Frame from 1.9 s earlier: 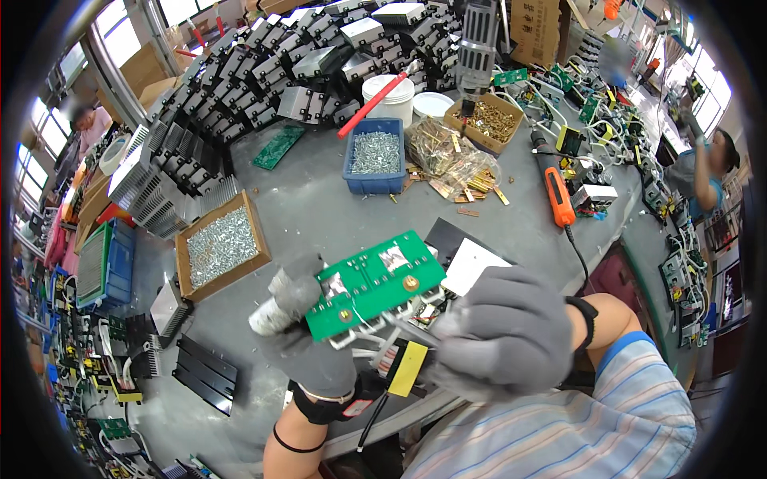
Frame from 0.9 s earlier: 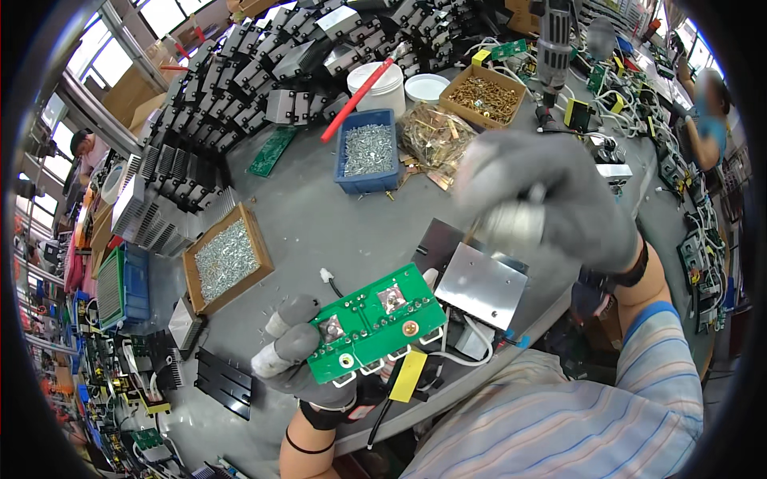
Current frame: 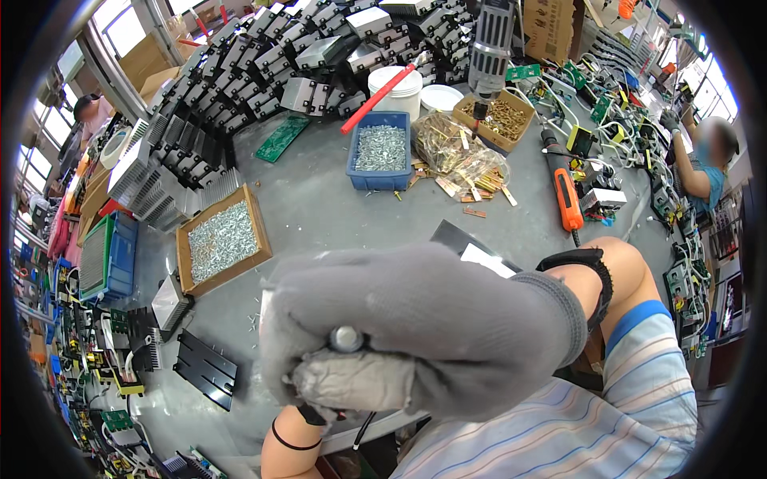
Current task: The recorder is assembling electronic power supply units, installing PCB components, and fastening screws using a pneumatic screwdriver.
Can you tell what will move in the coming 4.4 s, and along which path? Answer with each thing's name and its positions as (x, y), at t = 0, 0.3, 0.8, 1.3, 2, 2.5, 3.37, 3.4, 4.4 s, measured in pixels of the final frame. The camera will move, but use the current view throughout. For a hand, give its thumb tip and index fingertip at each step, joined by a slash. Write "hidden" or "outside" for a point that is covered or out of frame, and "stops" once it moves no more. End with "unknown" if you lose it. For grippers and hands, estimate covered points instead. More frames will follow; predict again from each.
small green circuit board with brass screws: (372, 293) (368, 286) (365, 331) (393, 295) (419, 268) (515, 261) (481, 232) (480, 231) (506, 209)
power supply unit with heatsink and yellow transformer: (479, 257) (479, 257) (479, 257) (479, 257) (479, 257) (503, 308) (469, 280) (465, 278) (520, 262)
small black hand screwdriver: (346, 339) hidden hidden hidden (530, 221) stops
left hand: (338, 329)/(319, 291) (336, 316)/(345, 277) (350, 314)/(348, 292) (351, 307)/(329, 302) (393, 204)/(381, 153) (465, 248)/(464, 243) (441, 278)/(458, 206) (434, 273)/(452, 201) (541, 249)/(492, 175)
right hand: (311, 393)/(292, 358) (369, 371)/(354, 350) (372, 333)/(353, 323) (497, 201)/(498, 193) (523, 322)/(479, 294) (552, 263)/(528, 258) (521, 242)/(505, 262) (521, 243)/(503, 264) (537, 216)/(516, 226)

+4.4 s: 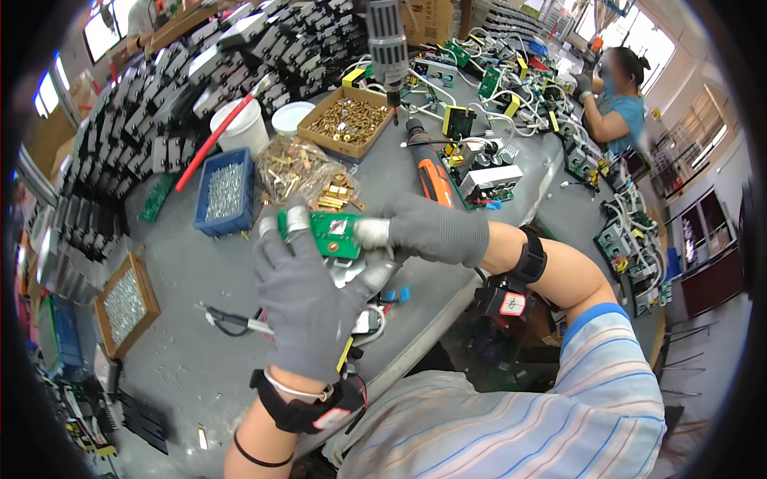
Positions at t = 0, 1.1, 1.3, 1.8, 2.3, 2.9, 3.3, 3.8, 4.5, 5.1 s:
small green circuit board with brass screws: (324, 234) (280, 294) (269, 303) (262, 352) (261, 336) (260, 315) (263, 317) (308, 295) (304, 305) (282, 340)
power supply unit with heatsink and yellow transformer: (354, 287) (351, 344) (351, 344) (351, 344) (351, 344) (351, 344) (351, 344) (375, 356) (348, 365) (249, 383)
left hand: (377, 268)/(293, 204) (314, 322)/(276, 242) (322, 335)/(286, 258) (290, 358)/(251, 290) (307, 376)/(275, 308) (308, 340)/(276, 263) (289, 340)/(242, 247) (327, 317)/(298, 202) (349, 314)/(298, 228) (288, 386)/(198, 324)
right hand: (364, 232)/(353, 245) (336, 292)/(329, 268) (336, 302)/(340, 283) (275, 298)/(267, 268) (290, 320)/(282, 298) (344, 223)/(332, 203) (374, 286)/(363, 276) (361, 304)/(339, 300) (349, 319)/(341, 313) (269, 337)/(277, 332)

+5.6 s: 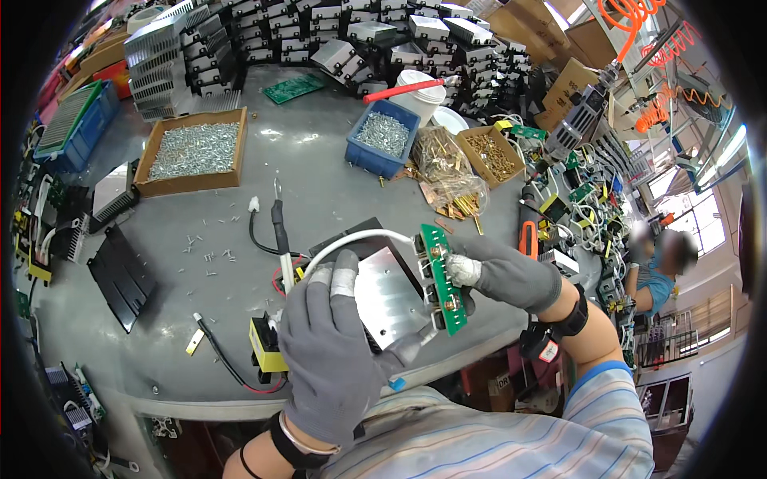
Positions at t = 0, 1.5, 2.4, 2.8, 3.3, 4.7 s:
small green circuit board with brass screws: (442, 278) (436, 265) (436, 238) (425, 237) (426, 237) (428, 226)
power supply unit with heatsink and yellow transformer: (378, 299) (389, 283) (411, 268) (403, 267) (404, 264) (406, 257)
left hand: (406, 336)/(351, 262) (397, 330)/(369, 231) (457, 295)/(393, 197) (447, 291)/(379, 200) (437, 287)/(380, 196) (442, 287)/(380, 199)
right hand: (447, 268)/(421, 265) (432, 252)/(423, 248) (431, 229)/(420, 221) (419, 227)/(403, 219) (420, 225)/(414, 220) (570, 117)/(556, 93)

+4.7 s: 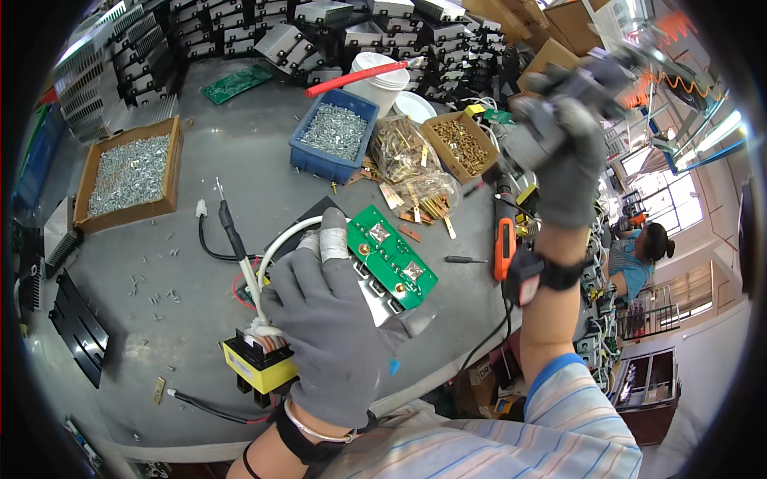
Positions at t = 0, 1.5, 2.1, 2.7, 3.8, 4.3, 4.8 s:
small green circuit board with brass screws: (391, 257) (391, 257) (391, 257) (409, 251) (418, 252) stops
power supply unit with heatsink and yellow transformer: (368, 299) (368, 299) (368, 299) (375, 280) (386, 273) stops
silver pneumatic screwdriver: (563, 110) (546, 222) (551, 212) (621, 171) (543, 127) (544, 109) (530, 115)
left hand: (409, 314)/(327, 223) (415, 304)/(326, 223) (417, 300)/(327, 227) (420, 307)/(361, 205) (421, 303)/(376, 204) (425, 308)/(381, 203) (427, 308)/(379, 206)
right hand: (567, 112)/(549, 81) (608, 248)/(572, 146) (581, 206)/(527, 117) (605, 170)/(571, 105) (565, 135)/(531, 78) (595, 147)/(543, 67) (596, 170)/(545, 74)

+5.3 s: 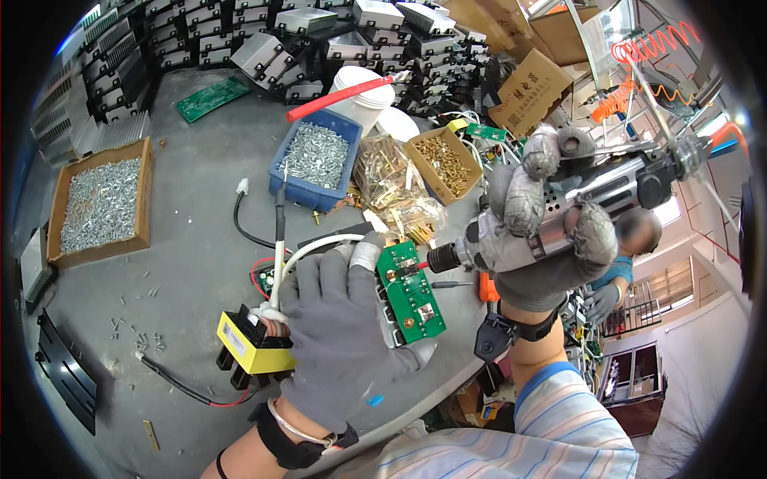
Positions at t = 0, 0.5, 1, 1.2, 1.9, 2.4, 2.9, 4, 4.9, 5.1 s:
power supply unit with heatsink and yellow transformer: (379, 314) (377, 307) (354, 319) stops
silver pneumatic screwdriver: (563, 210) (540, 162) (535, 140) (544, 142) (532, 122) (529, 133) (535, 138) (549, 193) (536, 184) (567, 219)
flat bare green circuit board: (211, 98) (211, 98) (211, 98) (211, 98) (158, 84) (311, 292) (310, 288) (314, 279) (329, 278) (329, 278)
left hand: (419, 342)/(373, 244) (426, 337)/(383, 257) (100, 372)/(74, 335) (66, 297)/(54, 249) (184, 71)/(177, 77) (352, 312)/(284, 239) (353, 299)/(275, 234) (356, 297)/(280, 233) (362, 290)/(291, 224) (358, 284)/(286, 226)
right hand: (601, 226)/(569, 123) (574, 189)/(513, 131) (507, 156)/(474, 105) (475, 171)/(467, 118) (489, 144)/(479, 92) (490, 143)/(481, 141) (506, 154)/(496, 116) (549, 235)/(504, 188) (531, 238)/(508, 187) (553, 233)/(515, 165)

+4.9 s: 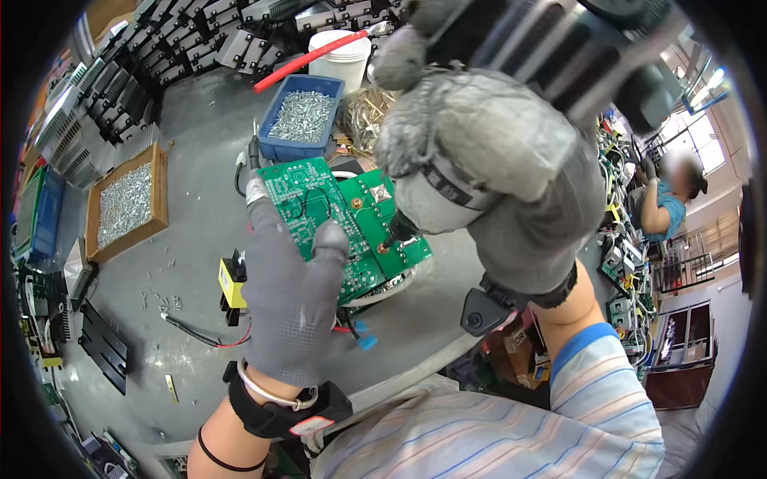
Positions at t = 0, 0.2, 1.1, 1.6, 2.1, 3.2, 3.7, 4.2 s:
small green circuit board with brass screws: (386, 222) (386, 222) (386, 222) (386, 222) (386, 222) (410, 226) hidden (73, 409)
power supply unit with heatsink and yellow transformer: (351, 305) (351, 305) (351, 305) (351, 305) (351, 305) (350, 258) hidden hidden
silver pneumatic screwdriver: (515, 90) (544, 112) (469, 74) (473, 72) (475, 77) hidden hidden hidden
flat bare green circuit board: (319, 225) (321, 226) (326, 214) (312, 212) (315, 211) (212, 145) stops
left hand: (329, 227)/(260, 176) (329, 223)/(260, 180) (336, 214)/(268, 180) (316, 207)/(263, 175) (327, 212)/(276, 177) (316, 200)/(297, 182) unknown
right hand: (522, 152)/(488, 101) (522, 128)/(467, 67) (379, 82)/(383, 25) (385, 125)/(409, 83) (379, 118)/(402, 95) (533, 92)/(530, 83) unknown

